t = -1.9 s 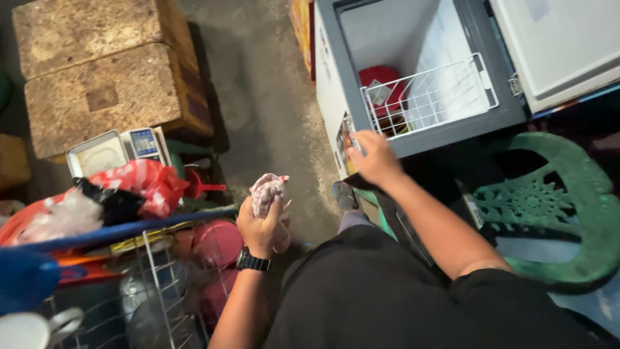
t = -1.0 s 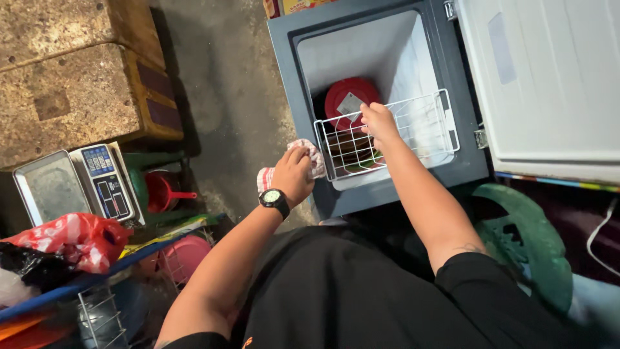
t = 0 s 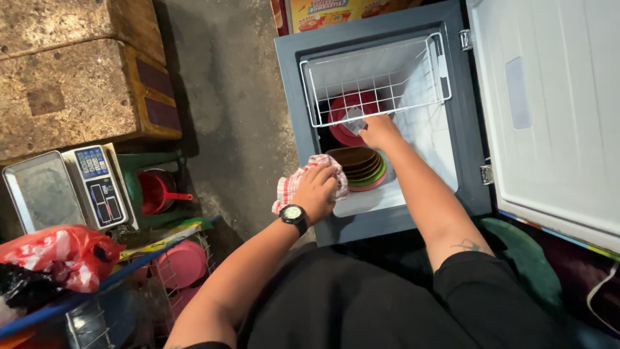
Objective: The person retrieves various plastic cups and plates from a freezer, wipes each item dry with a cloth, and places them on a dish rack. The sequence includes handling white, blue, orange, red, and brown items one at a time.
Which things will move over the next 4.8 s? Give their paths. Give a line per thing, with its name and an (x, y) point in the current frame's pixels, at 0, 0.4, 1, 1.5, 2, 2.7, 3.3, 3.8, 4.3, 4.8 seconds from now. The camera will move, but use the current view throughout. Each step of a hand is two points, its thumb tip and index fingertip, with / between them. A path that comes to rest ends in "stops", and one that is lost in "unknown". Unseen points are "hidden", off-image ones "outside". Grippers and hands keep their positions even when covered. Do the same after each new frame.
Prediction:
red and white checkered cloth: (312, 180) (312, 178) (318, 170) (319, 170) (316, 170) (301, 187) outside outside outside outside
brown glazed plate: (351, 156) (351, 156) (351, 156) (344, 161) (350, 159) (386, 159) (228, 286) (176, 314) (160, 340) outside
left hand: (332, 197)/(335, 184) (336, 185)/(341, 174) (336, 188)/(339, 174) (336, 187)/(339, 174) (332, 190)/(336, 176) (310, 192)/(302, 173) (189, 332)/(202, 310) outside outside outside
right hand: (359, 132)/(364, 120) (361, 149)/(372, 153) (354, 158)/(356, 170) (350, 161)/(350, 169) (363, 162)/(360, 163) (407, 165)/(413, 172) (259, 302)/(258, 300) (195, 339)/(196, 339) outside outside

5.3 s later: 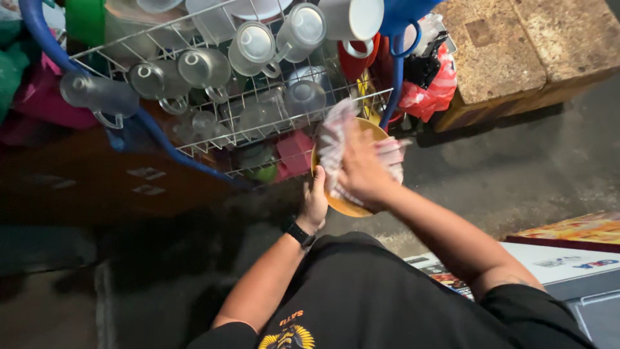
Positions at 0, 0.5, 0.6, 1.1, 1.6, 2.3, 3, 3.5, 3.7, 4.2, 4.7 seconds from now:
red and white checkered cloth: (354, 150) (405, 138) (415, 144) (354, 172) (355, 182) (347, 158) (335, 167) (341, 154) (338, 159) (324, 171) (315, 152)
brown glazed plate: (353, 167) (350, 163) (362, 164) (325, 158) (326, 162) (322, 149) (310, 145) (320, 170) (312, 151) (298, 124) (294, 94)
left hand: (315, 168)/(328, 162) (305, 174)/(322, 163) (318, 170)/(328, 162) (307, 154)/(321, 151) (304, 160)/(321, 158) (281, 152)/(310, 156) (264, 149)/(290, 144) (278, 152)/(298, 145) (270, 147)/(289, 139) (286, 130)/(287, 124) (300, 102)/(295, 100)
right hand: (336, 171)/(346, 127) (413, 151)/(397, 141) (403, 155)/(386, 146) (345, 204)/(341, 192) (346, 227)/(334, 222) (340, 208)/(329, 191) (325, 209)/(314, 194) (338, 139)/(328, 130) (333, 169)/(327, 154) (334, 132)/(321, 130) (320, 112)/(309, 111)

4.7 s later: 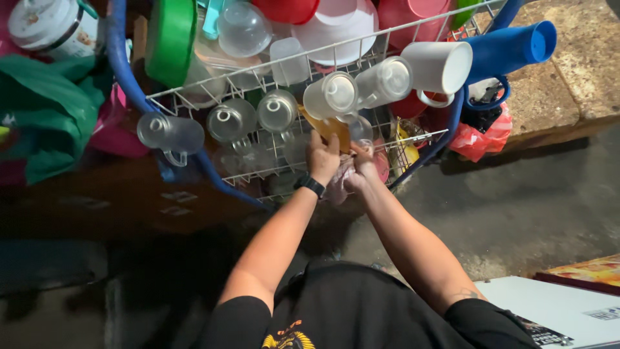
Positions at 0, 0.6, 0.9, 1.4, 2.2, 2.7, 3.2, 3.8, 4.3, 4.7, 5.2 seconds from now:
red and white checkered cloth: (343, 180) (356, 188) (363, 201) (359, 207) (400, 199) (544, 298) outside outside outside outside outside
left hand: (333, 133)/(327, 132) (314, 119)/(313, 119) (303, 121)/(301, 121) (291, 98)/(286, 98) (400, 246)/(397, 191) (553, 302)/(558, 291) outside outside outside outside outside
right hand: (349, 141)/(338, 140) (355, 169)/(350, 167) (365, 186)/(361, 183) (359, 195)/(356, 191) (405, 202)/(391, 195) (519, 327)/(497, 303) outside outside outside outside outside

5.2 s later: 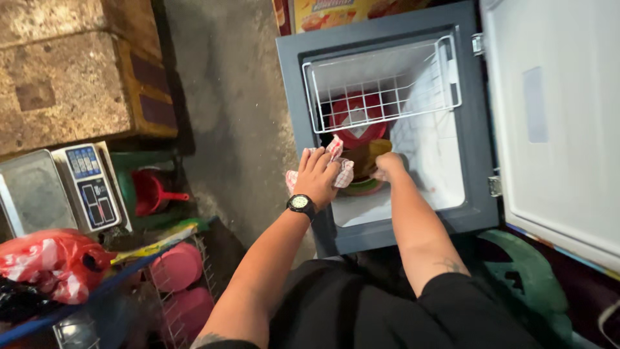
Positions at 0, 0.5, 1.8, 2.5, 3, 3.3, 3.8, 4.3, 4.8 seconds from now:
red and white checkered cloth: (327, 167) (297, 237) hidden outside (129, 347) outside outside outside outside
brown plate with embossed rim: (368, 158) (409, 220) outside outside outside outside outside outside outside
left hand: (335, 181)/(338, 165) (307, 246)/(289, 229) outside outside/(173, 345) outside/(167, 338) outside outside/(170, 342) outside outside
right hand: (378, 161)/(375, 161) (446, 216)/(439, 215) (224, 342)/(217, 340) outside outside outside outside outside outside

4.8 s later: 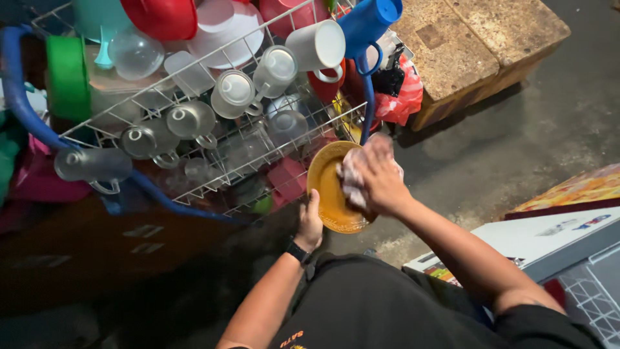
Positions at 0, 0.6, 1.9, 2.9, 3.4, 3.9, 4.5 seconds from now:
red and white checkered cloth: (363, 173) (391, 189) (359, 177) (353, 203) (378, 190) (356, 204) (363, 221)
brown plate with embossed rim: (344, 187) (331, 184) (347, 202) (325, 178) (346, 178) (344, 183) (314, 170)
left hand: (313, 194)/(325, 187) (292, 196)/(309, 187) (321, 185)/(340, 190) (273, 183)/(291, 172) (308, 185)/(323, 178) (312, 190)/(329, 186) (306, 170)/(310, 163)
right hand: (357, 185)/(352, 156) (390, 180)/(377, 183) (332, 188)/(319, 167) (341, 220)/(328, 207) (331, 216)/(320, 186) (352, 213)/(338, 197) (345, 201)/(343, 158)

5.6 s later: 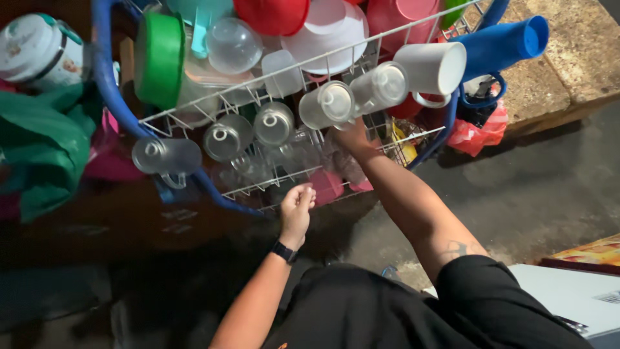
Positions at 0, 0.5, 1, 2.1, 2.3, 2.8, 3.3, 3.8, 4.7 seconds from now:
red and white checkered cloth: (339, 155) (329, 166) (331, 170) (476, 254) (537, 301) outside outside outside outside
left hand: (308, 190)/(311, 186) (303, 202)/(306, 197) (297, 213)/(301, 209) (482, 256)/(485, 238) (543, 303)/(548, 290) outside outside outside outside
right hand: (330, 116)/(332, 106) (307, 113)/(308, 104) (304, 116)/(306, 108) (483, 272)/(482, 254) (572, 347)/(560, 326) outside outside outside outside

